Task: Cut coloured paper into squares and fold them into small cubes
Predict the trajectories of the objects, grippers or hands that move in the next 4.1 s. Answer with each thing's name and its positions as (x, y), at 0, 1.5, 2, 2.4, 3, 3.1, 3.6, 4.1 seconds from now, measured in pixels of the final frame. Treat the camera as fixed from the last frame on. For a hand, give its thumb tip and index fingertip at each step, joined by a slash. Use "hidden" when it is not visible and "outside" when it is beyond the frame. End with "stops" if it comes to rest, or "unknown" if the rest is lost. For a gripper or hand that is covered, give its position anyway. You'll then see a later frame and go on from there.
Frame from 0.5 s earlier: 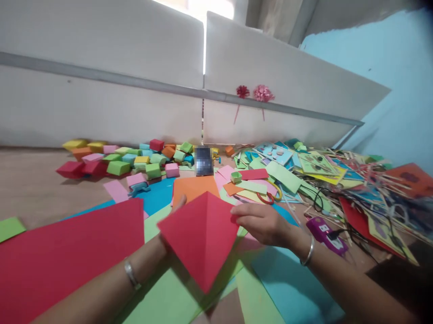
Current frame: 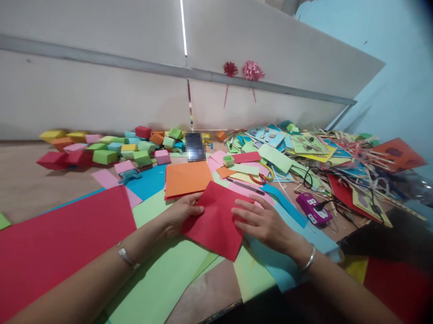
red square paper sheet: (215, 219) (212, 211) (216, 214) (223, 201) (223, 205) (221, 208) (221, 212) (224, 210)
left hand: (212, 210)/(218, 196) (213, 208)/(212, 210) (215, 204)/(211, 216) (217, 208)/(211, 215) (213, 210)/(199, 216) (208, 213)/(195, 219) (200, 217)/(207, 211) (201, 223)/(220, 221)
right hand: (242, 221)/(238, 224) (218, 192)/(216, 197) (218, 194)/(216, 197) (227, 181)/(227, 186) (225, 185)/(225, 190) (223, 188)/(223, 193) (220, 193)/(222, 196) (219, 193)/(221, 196)

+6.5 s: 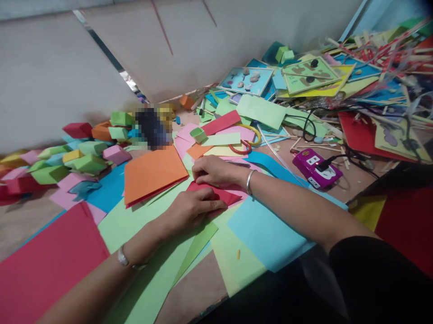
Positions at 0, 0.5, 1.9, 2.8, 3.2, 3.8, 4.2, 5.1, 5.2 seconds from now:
red square paper sheet: (218, 194) (223, 195) (202, 190) (188, 179) (161, 169) (177, 167) (172, 191) (164, 171) (161, 170)
left hand: (221, 208)/(226, 206) (226, 205)/(229, 205) (229, 204)/(239, 199) (170, 189)/(177, 186) (146, 173)/(156, 181) (149, 181)/(147, 187) (163, 195)/(156, 203) (147, 183)/(133, 183) (144, 182)/(129, 184)
right hand: (199, 180)/(200, 184) (199, 179)/(200, 183) (201, 179)/(201, 183) (188, 152)/(193, 158) (174, 173)/(182, 169) (203, 155)/(203, 159) (186, 177)/(189, 179) (181, 164)/(187, 155) (180, 168)/(186, 154)

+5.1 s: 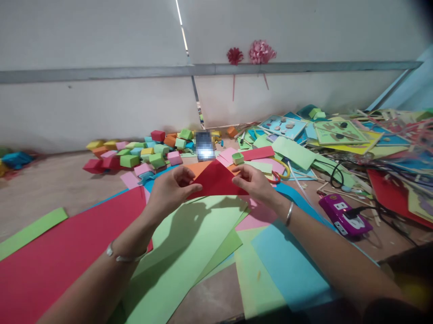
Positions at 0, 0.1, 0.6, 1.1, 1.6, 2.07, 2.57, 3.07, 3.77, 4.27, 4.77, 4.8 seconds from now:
red square paper sheet: (216, 180) (214, 178) (219, 165) (214, 183) (220, 203) (216, 203) (224, 217) (225, 219) (225, 218) (234, 240) (228, 254) (228, 254)
scissors with red and yellow handles: (275, 173) (275, 173) (275, 173) hidden hidden hidden (269, 176) (276, 165) (309, 136) (278, 215) (266, 244) (266, 243)
left hand: (203, 185)/(192, 182) (201, 184)/(190, 182) (199, 176)/(190, 173) (188, 168)/(183, 168) (200, 178)/(194, 176) (210, 182)/(206, 183) (224, 194)/(220, 193) (226, 197)/(224, 195) (225, 197)/(224, 195) (231, 206)/(232, 202) (237, 217)/(237, 217) (238, 218)/(237, 216)
right hand: (231, 178)/(232, 173) (230, 180)/(232, 171) (240, 174)/(241, 163) (224, 209)/(224, 205) (227, 183)/(232, 188) (226, 184)/(231, 191) (273, 172)/(273, 175) (268, 157)/(270, 151) (309, 149)/(309, 139) (275, 243)/(268, 201) (270, 265)/(254, 233) (268, 266)/(253, 233)

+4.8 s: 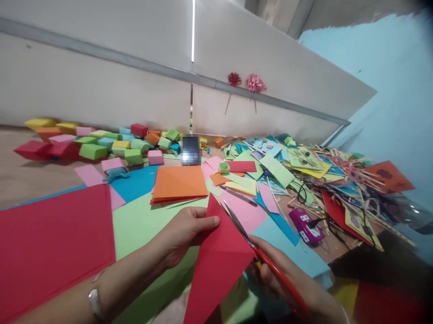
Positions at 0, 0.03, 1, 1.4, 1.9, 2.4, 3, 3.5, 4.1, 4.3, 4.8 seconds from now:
scissors with red and yellow handles: (252, 247) (252, 247) (247, 251) (247, 251) (248, 251) (246, 251) (247, 248) (245, 250) stops
left hand: (232, 220)/(225, 222) (232, 221)/(226, 222) (228, 225)/(226, 216) (229, 225)/(226, 218) (227, 229)/(226, 219) (228, 219)/(226, 219) (231, 220)/(228, 217) (231, 216)/(228, 219) (230, 216)/(226, 222) (231, 215)/(227, 222) (231, 219)/(226, 223)
right hand: (258, 265)/(239, 239) (256, 266)/(238, 239) (244, 277)/(236, 240) (243, 269)/(236, 239) (244, 269)/(236, 239) (242, 267)/(236, 241) (248, 272)/(247, 231) (246, 270)/(247, 234) stops

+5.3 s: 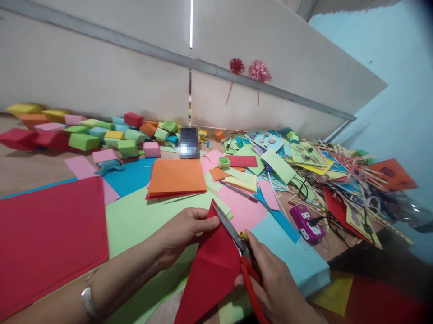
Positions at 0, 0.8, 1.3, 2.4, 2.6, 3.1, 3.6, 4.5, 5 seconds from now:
red square paper sheet: (212, 263) (210, 267) (211, 269) (212, 274) (214, 276) (215, 264) (209, 260) (235, 207) (201, 165)
scissors with red and yellow handles: (242, 248) (240, 251) (240, 252) (239, 256) (253, 249) (252, 211) (258, 214) (258, 214) (254, 212)
left hand: (233, 226)/(227, 227) (231, 219)/(224, 231) (232, 222)/(224, 235) (233, 230)/(224, 243) (231, 227)/(225, 239) (230, 217)/(222, 225) (223, 210)/(217, 214) (219, 222)/(217, 215) (201, 192)/(192, 185)
right hand: (239, 267)/(243, 231) (240, 272)/(240, 233) (241, 274)/(240, 236) (239, 280)/(235, 240) (252, 266)/(246, 233) (259, 217)/(253, 206) (226, 235)/(233, 244) (253, 199)/(251, 208) (269, 224)/(262, 216)

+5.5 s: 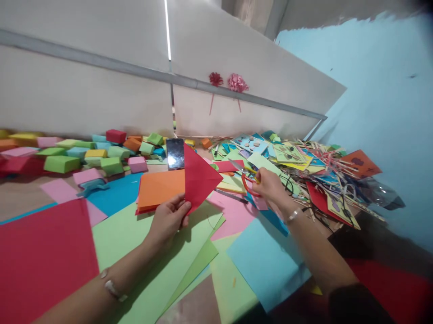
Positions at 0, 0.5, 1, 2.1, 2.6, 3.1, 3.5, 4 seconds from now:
red square paper sheet: (198, 177) (206, 182) (214, 197) (198, 217) (193, 234) (187, 231) (185, 235) (190, 248)
left hand: (198, 202)/(193, 195) (199, 202)/(199, 196) (208, 214)/(197, 184) (165, 225)/(188, 217) (169, 252)/(180, 241) (163, 243)/(172, 242) (163, 246)/(165, 245) (161, 247)/(158, 257)
right hand: (257, 186)/(256, 183) (224, 183)/(221, 182) (216, 200)/(218, 193) (216, 200)/(211, 206) (213, 245)/(191, 236) (208, 225)/(211, 231) (208, 231)/(208, 234) (208, 232)/(212, 229)

